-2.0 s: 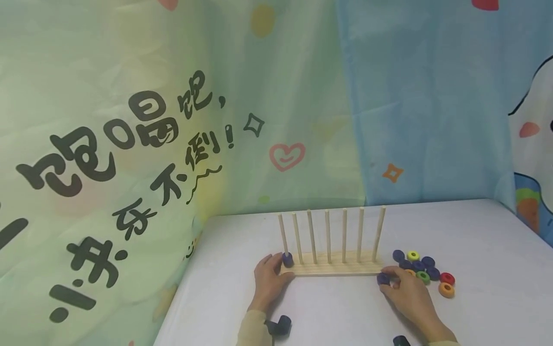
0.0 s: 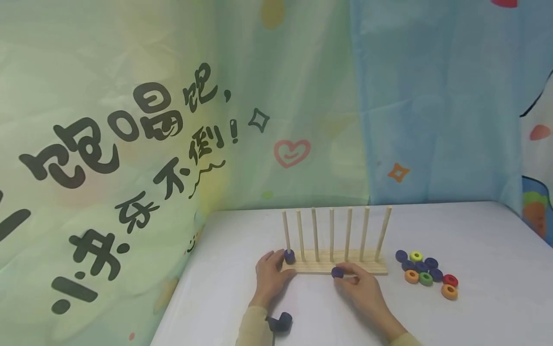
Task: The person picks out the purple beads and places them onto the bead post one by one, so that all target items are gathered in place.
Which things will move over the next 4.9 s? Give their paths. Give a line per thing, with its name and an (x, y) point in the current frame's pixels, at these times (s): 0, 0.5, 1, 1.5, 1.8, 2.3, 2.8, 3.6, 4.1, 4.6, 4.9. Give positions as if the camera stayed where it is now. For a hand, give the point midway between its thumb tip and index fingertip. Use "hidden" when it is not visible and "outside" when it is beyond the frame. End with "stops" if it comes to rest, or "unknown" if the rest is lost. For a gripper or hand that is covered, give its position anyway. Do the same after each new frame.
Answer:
purple bead: (337, 272) (329, 258) (317, 247) (312, 236) (308, 231) (300, 221) (296, 210) (287, 204) (284, 206) (284, 212) (285, 216)
right hand: (341, 270) (333, 256) (321, 246) (316, 235) (313, 230) (306, 220) (300, 210) (293, 202) (290, 204) (290, 212) (290, 214)

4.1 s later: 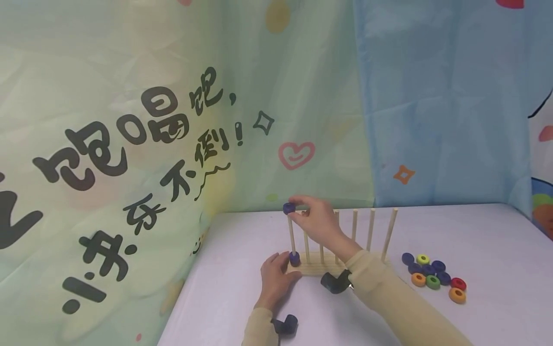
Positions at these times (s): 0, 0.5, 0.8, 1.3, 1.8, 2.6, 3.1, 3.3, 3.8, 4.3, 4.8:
purple bead: (289, 208) (289, 214) (290, 217) (294, 252) stops
right hand: (295, 206) (295, 214) (295, 216) (297, 213) (304, 221) (327, 253) (337, 262) (341, 263) (356, 265) (374, 265) (397, 262)

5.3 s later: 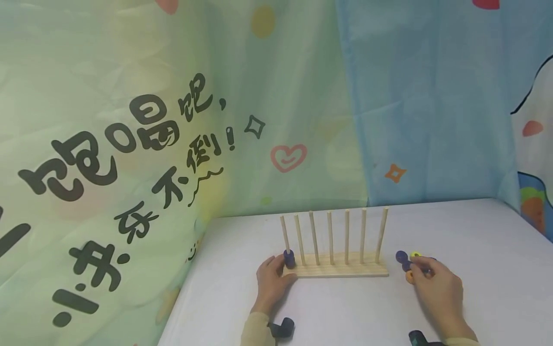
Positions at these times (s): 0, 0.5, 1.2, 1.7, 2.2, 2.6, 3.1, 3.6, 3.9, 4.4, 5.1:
purple bead: (437, 274) (437, 274) (437, 273) (434, 271) (433, 270) (433, 267) (425, 265) (405, 267) (395, 269) (379, 273) (364, 278)
right hand: (415, 261) (439, 263) (440, 270) (439, 271) (436, 268) (439, 265) (428, 262) (406, 264) (396, 265) (380, 271) (366, 274)

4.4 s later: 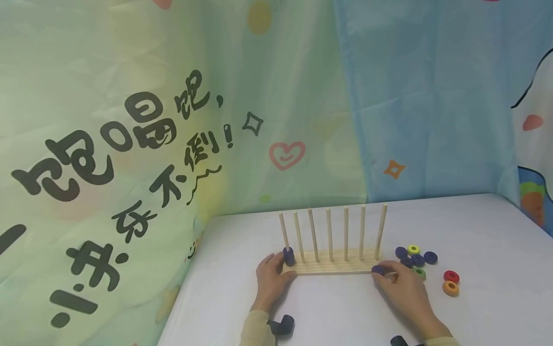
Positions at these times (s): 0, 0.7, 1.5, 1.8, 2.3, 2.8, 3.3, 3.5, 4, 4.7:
purple bead: (378, 270) (363, 275) (345, 282) (336, 286) (328, 284) (312, 270) (306, 263) (305, 255) (299, 237) (296, 223)
right hand: (379, 267) (365, 271) (348, 278) (339, 283) (331, 280) (316, 267) (310, 259) (309, 252) (304, 235) (300, 222)

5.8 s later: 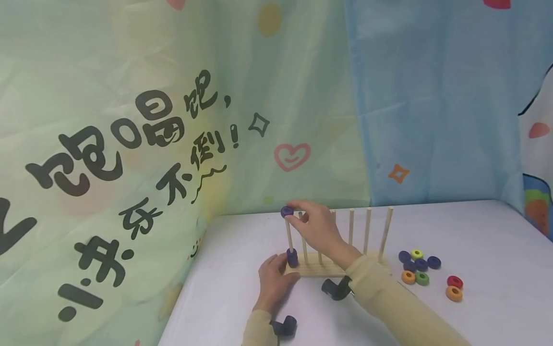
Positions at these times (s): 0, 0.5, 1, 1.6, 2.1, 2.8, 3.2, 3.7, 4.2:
purple bead: (287, 211) (285, 211) (292, 247) stops
right hand: (292, 210) (291, 210) (293, 213) (294, 213) (308, 225) (329, 240) (336, 245) (344, 248) (368, 240)

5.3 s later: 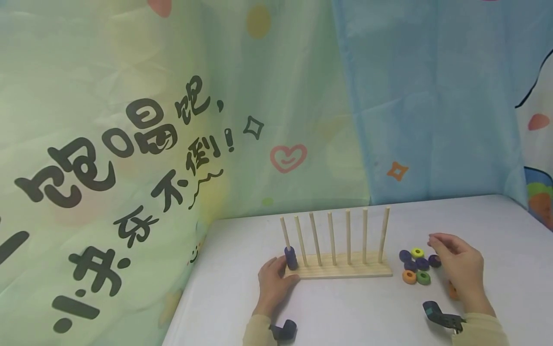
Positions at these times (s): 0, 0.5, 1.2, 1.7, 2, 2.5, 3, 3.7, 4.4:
purple bead: (435, 260) (435, 260) (435, 260) (438, 260) (440, 255) (434, 249) (409, 252) (388, 260) (367, 263)
right hand: (433, 234) (446, 245) (439, 253) (439, 256) (442, 251) (435, 245) (409, 247) (388, 258) (367, 261)

